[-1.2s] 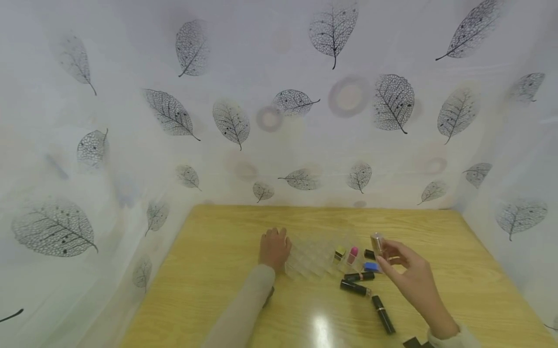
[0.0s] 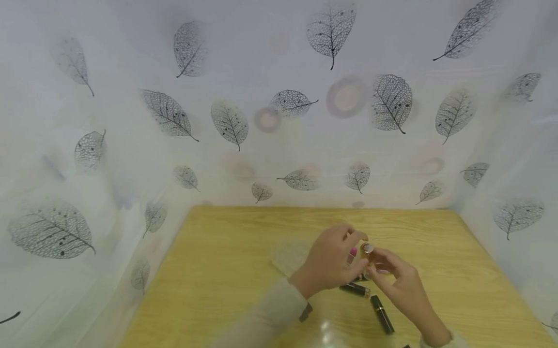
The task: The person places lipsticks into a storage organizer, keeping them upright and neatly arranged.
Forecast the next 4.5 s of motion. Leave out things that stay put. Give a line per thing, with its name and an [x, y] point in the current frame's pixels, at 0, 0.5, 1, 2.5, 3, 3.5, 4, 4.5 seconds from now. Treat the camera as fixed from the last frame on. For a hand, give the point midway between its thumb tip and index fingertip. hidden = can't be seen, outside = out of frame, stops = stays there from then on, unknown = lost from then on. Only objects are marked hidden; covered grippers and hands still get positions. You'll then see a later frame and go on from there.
silver metallic lipstick: [367, 251] [367, 254] [362, 252] [369, 263] [372, 262] [373, 262] [371, 261] [354, 255]
left hand: [366, 251] [368, 255] [361, 254] [370, 282] [340, 268] [289, 235] [278, 236] [277, 238]
right hand: [368, 262] [363, 265] [374, 261] [373, 256] [376, 255] [376, 255] [375, 253] [359, 247]

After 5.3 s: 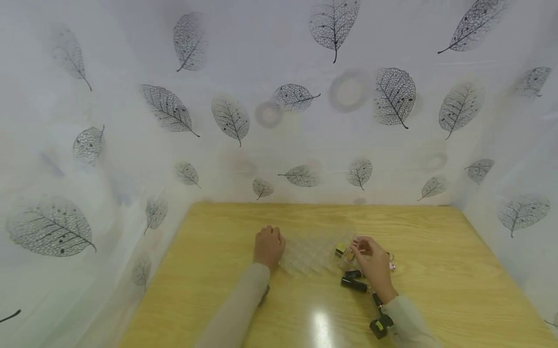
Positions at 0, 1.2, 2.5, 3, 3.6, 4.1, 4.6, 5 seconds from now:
right hand: [353, 245] [349, 253] [352, 255] [370, 267] [380, 300] [381, 309] [385, 315] [384, 310]

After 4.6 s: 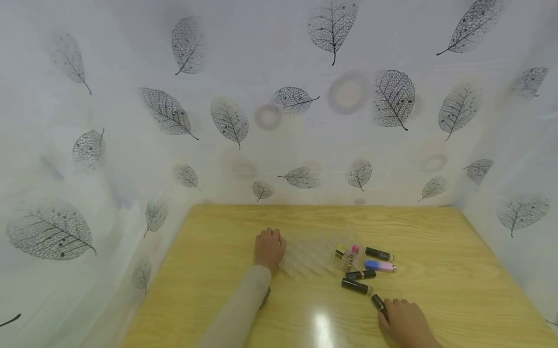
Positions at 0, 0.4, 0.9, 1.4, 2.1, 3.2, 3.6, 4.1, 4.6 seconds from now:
long black lipstick with gold band: [382, 309] [381, 306] [383, 301] [377, 283] [365, 274] [361, 274] [359, 271] [355, 268] [354, 267]
left hand: [278, 238] [278, 238] [279, 238] [279, 238] [284, 231] [355, 279] [359, 283] [359, 280] [355, 283]
right hand: [386, 317] [384, 312] [383, 304] [375, 287] [362, 277] [358, 277] [358, 275] [353, 268] [350, 265]

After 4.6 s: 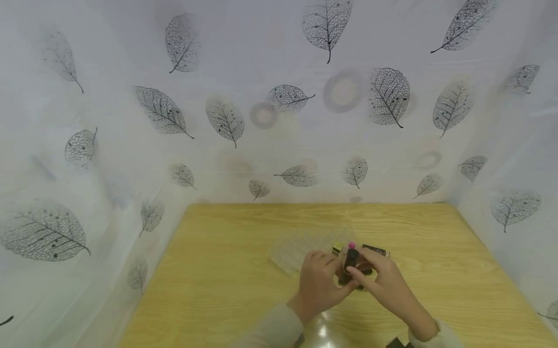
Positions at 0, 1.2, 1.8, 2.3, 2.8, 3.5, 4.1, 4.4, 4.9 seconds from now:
long black lipstick with gold band: [350, 264] [350, 242] [341, 226] [336, 231] [336, 233] [334, 236] stops
left hand: [351, 281] [287, 234] stops
right hand: [346, 262] [349, 240] [338, 225] [333, 227] [333, 233] [333, 233] [358, 239] [376, 252] [380, 260]

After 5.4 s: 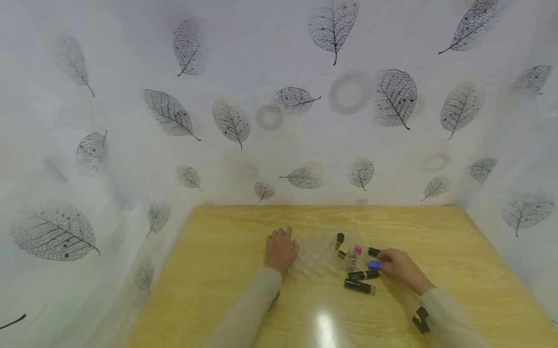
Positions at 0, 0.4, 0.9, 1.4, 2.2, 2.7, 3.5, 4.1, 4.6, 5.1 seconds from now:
blue and pink gradient lipstick: [380, 266] [379, 266] [381, 265] [388, 258] [381, 247] [370, 251] [368, 254] [366, 264] [364, 264] [377, 251]
left hand: [292, 235] [292, 235] [292, 235] [292, 235] [292, 236] [318, 239] [364, 267] [360, 252] [360, 248] [297, 228]
right hand: [379, 264] [378, 267] [379, 267] [384, 259] [378, 248] [369, 254] [369, 253] [366, 264] [365, 263] [376, 250]

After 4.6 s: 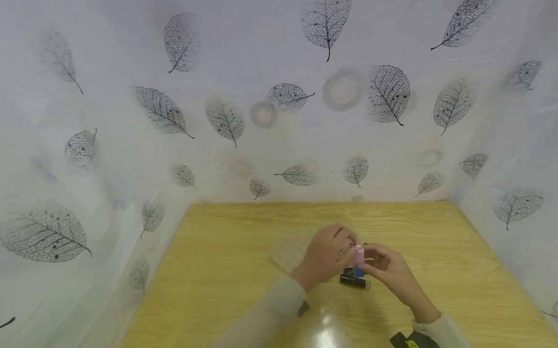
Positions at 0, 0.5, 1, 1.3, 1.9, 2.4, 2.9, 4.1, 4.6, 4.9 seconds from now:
blue and pink gradient lipstick: [358, 260] [371, 247] [360, 232] [356, 227] [346, 230] [342, 236] [343, 239] stops
left hand: [354, 244] [292, 226] [286, 230] stops
right hand: [359, 259] [371, 245] [359, 231] [355, 225] [347, 230] [343, 237] [343, 242] [375, 242] [375, 250] [376, 253]

